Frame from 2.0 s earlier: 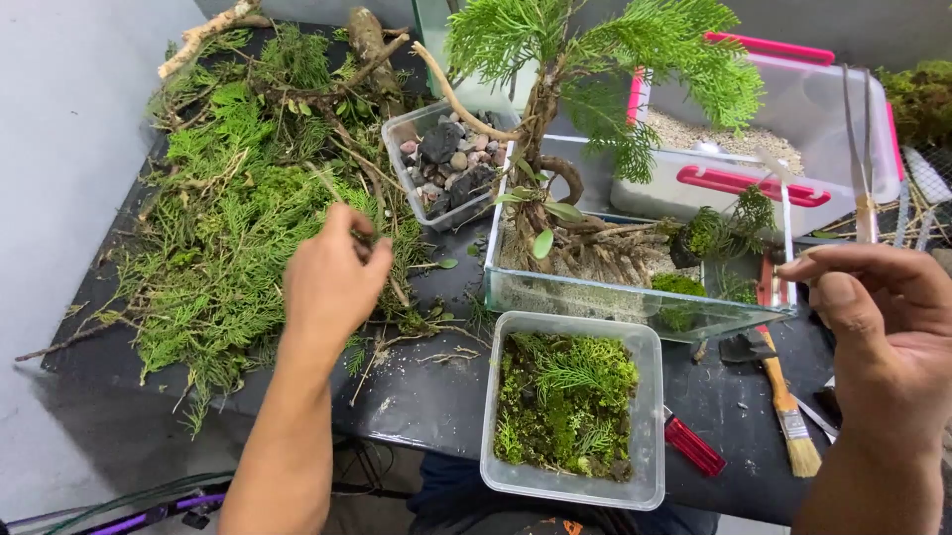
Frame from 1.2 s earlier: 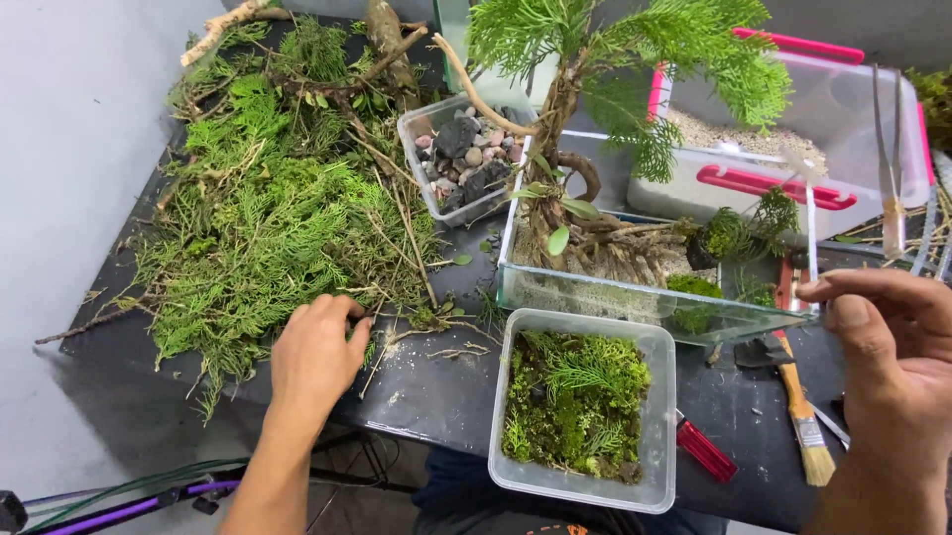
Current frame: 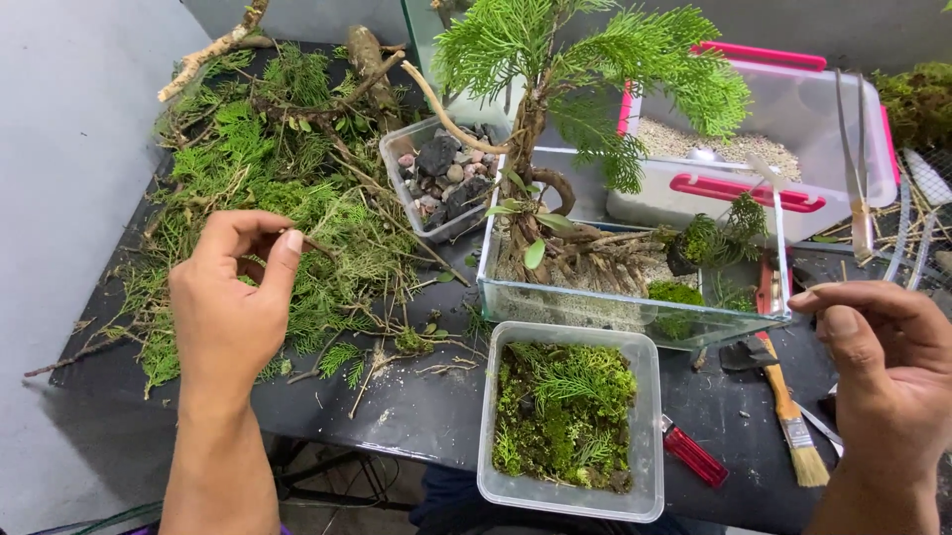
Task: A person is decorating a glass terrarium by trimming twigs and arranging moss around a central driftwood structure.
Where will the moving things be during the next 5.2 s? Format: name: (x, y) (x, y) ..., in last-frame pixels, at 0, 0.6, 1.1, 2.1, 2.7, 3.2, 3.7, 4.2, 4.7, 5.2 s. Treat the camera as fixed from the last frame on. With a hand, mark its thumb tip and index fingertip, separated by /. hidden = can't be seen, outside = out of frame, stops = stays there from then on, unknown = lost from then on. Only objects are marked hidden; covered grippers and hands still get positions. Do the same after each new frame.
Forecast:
thin brown forked twig: hidden hidden hidden (368, 260) (328, 245) (318, 239) (304, 223) (511, 186) (630, 283) (652, 333)
left hand: (294, 237)/(285, 229) (295, 241)/(290, 230) (399, 291)/(400, 278) (376, 265)/(369, 272) (315, 255)/(306, 271) (302, 261)/(285, 252) (248, 249)/(248, 231) (421, 236)/(433, 202) (529, 305)/(545, 264) (526, 412)/(540, 378)
right hand: (831, 307)/(825, 294) (840, 306)/(833, 291) (841, 303)/(832, 292) (843, 305)/(833, 294) (851, 305)/(842, 294) (848, 305)/(841, 300) (851, 305)/(841, 294) (814, 293)/(806, 280) (620, 293)/(589, 280) (661, 329)/(629, 323)

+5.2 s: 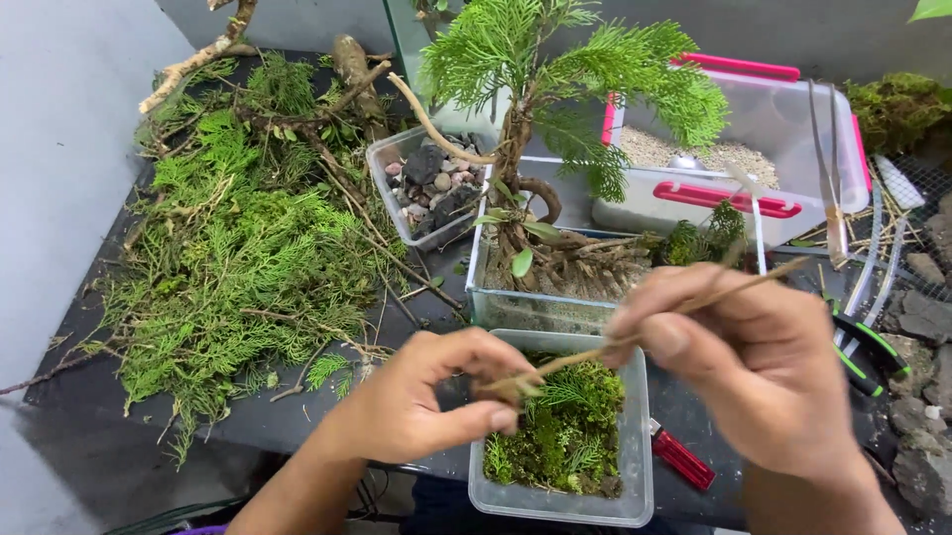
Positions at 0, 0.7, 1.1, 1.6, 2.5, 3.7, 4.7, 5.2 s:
thin brown forked twig: (640, 336) (796, 307) (735, 221) (677, 222) (693, 201) (678, 184) (675, 208) (676, 212)
left hand: (517, 416)/(531, 382) (569, 434)/(568, 425) (553, 415)/(539, 400) (614, 301)/(609, 280) (684, 228)/(692, 220) (665, 244)/(710, 171) (635, 248)/(682, 179) (636, 248)/(685, 175)
right hand: (648, 331)/(618, 326) (868, 252)/(811, 276) (767, 184)/(766, 189) (681, 222)/(684, 206) (693, 247)/(690, 211) (703, 191)/(707, 146) (715, 207)/(696, 161) (705, 197)/(703, 169)

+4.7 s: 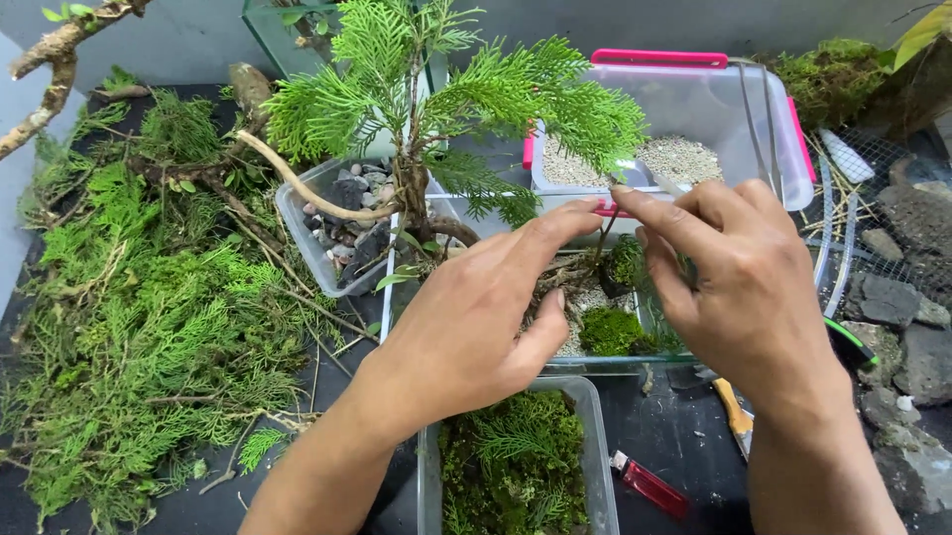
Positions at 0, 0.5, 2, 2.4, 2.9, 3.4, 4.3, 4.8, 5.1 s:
thin brown forked twig: (604, 238) (606, 238) (521, 265) (516, 261) (505, 266) (511, 265) (526, 270) (558, 259) (553, 274)
left hand: (557, 301)/(597, 218) (560, 299)/(601, 211) (489, 272)/(515, 242) (482, 278)/(508, 232) (486, 280)/(509, 228) (491, 279)/(511, 222) (481, 285)/(504, 215) (497, 293)/(529, 220) (504, 298)/(538, 226)
right hand: (647, 232)/(619, 184) (635, 222)/(628, 191) (559, 230)/(552, 211) (549, 215)/(545, 204) (564, 224)/(555, 191) (567, 245)/(567, 212) (548, 231)/(554, 229) (587, 228)/(593, 225) (574, 236)/(585, 233)

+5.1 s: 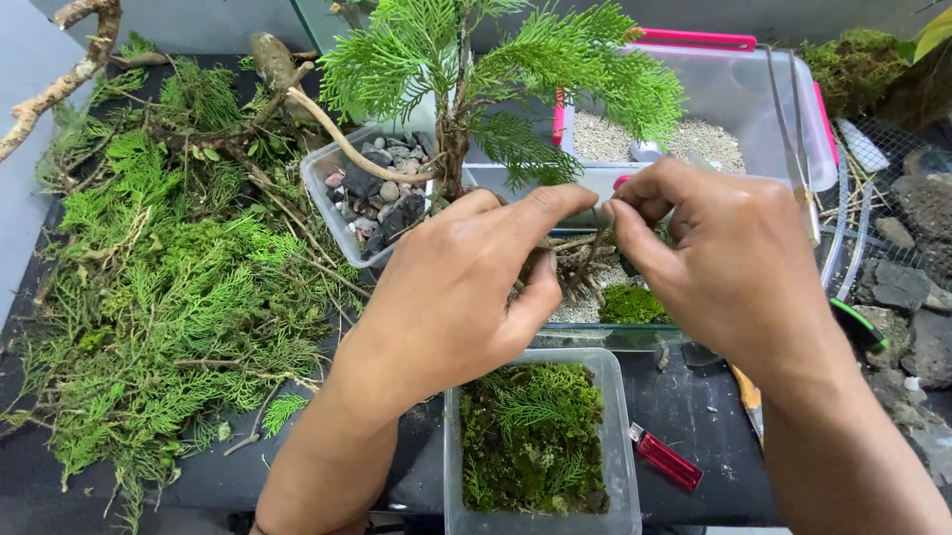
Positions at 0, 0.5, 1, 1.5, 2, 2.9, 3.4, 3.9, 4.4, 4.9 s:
thin brown forked twig: (599, 238) (590, 240) (586, 240) (583, 239) (578, 239) stops
left hand: (547, 262)/(585, 192) (548, 260)/(585, 194) (545, 257)/(583, 186) (543, 256)/(580, 183) (540, 257)/(573, 183) (541, 251)/(566, 176) stops
right hand: (612, 207)/(621, 205) (608, 206)/(614, 211) (599, 210)/(604, 216) (601, 222)/(607, 215) (587, 226)/(592, 222) (595, 217)/(594, 217) (605, 211)/(604, 200) (583, 238)/(579, 227) (578, 237)/(579, 229) (587, 245)/(586, 224)

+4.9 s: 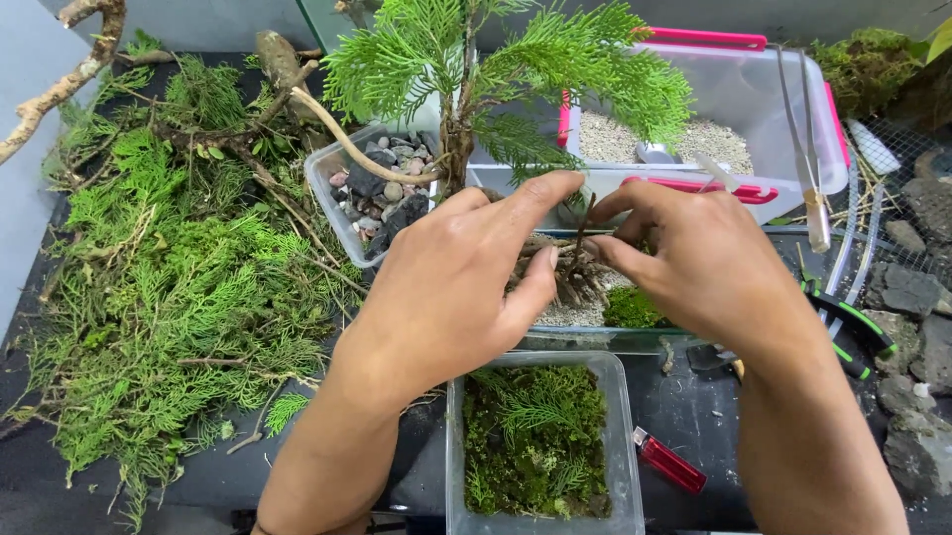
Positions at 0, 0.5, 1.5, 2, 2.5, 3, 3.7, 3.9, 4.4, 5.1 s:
thin brown forked twig: (580, 238) (585, 232) (582, 233) (584, 235) (584, 235) (584, 235) (583, 232) (592, 234) (679, 219) (666, 239)
left hand: (549, 258)/(570, 177) (544, 255)/(569, 170) (548, 261)/(575, 180) (541, 253)/(566, 171) (542, 262)/(569, 177) (546, 259)/(571, 177) (553, 263)/(578, 180) (556, 260)/(580, 177) (589, 267)/(590, 203) (605, 262)/(608, 230)
right hand: (592, 248)/(591, 227) (617, 239)/(618, 222) (585, 244)/(582, 231) (595, 245)/(592, 223) (674, 228)/(672, 202) (638, 236)/(636, 199) (591, 243)/(588, 235) (607, 238)/(600, 226) (701, 199)/(709, 183) (786, 268)/(821, 211)

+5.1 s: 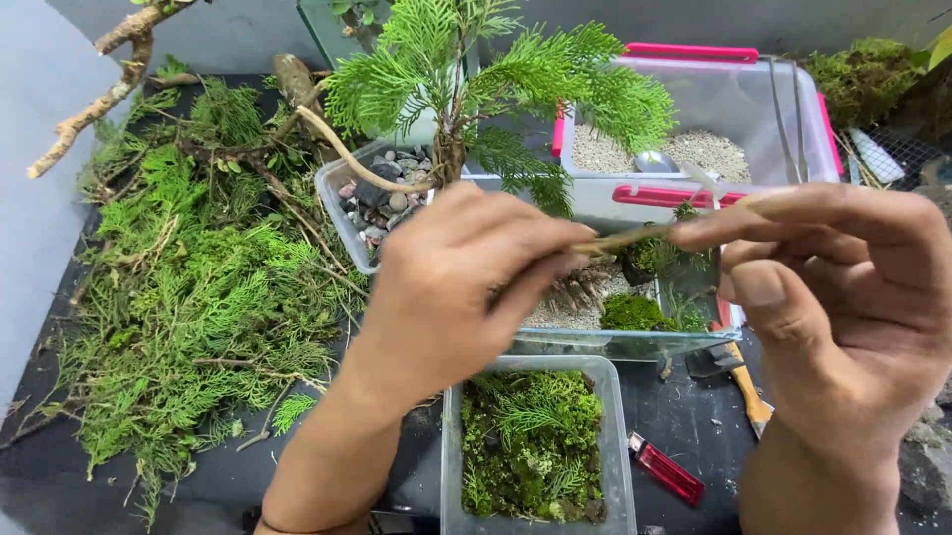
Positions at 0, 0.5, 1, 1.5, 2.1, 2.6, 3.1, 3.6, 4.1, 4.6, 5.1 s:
thin brown forked twig: (625, 238) (199, 198) (227, 257) (218, 250) hidden hidden hidden hidden hidden hidden hidden
long greenish-brown bent twig: hidden hidden hidden hidden (302, 241) (276, 240) (260, 281) (479, 255) (569, 349) (596, 358) (576, 369)
slender tan twig offshoot: hidden hidden hidden hidden hidden hidden (297, 392) (392, 286) (311, 296) (339, 326) (339, 326)
left hand: (579, 263)/(581, 232) (283, 250)/(266, 240) (249, 276)/(255, 276) (231, 247)/(156, 184) (321, 229)/(304, 231) (287, 221)/(287, 231) (285, 313)/(288, 315) (440, 386)/(418, 378) (357, 366)/(355, 369) (346, 350)/(332, 337) (561, 402)/(556, 378)
right hand: (748, 267)/(783, 213) (809, 250)/(767, 241) (744, 280)/(744, 259) (784, 268)/(765, 255) (783, 266)/(756, 267) (777, 271)/(757, 270) (778, 270)/(762, 271) (497, 360)/(474, 310) (584, 341)/(564, 341) (610, 355)/(591, 353) (555, 402)/(543, 388)

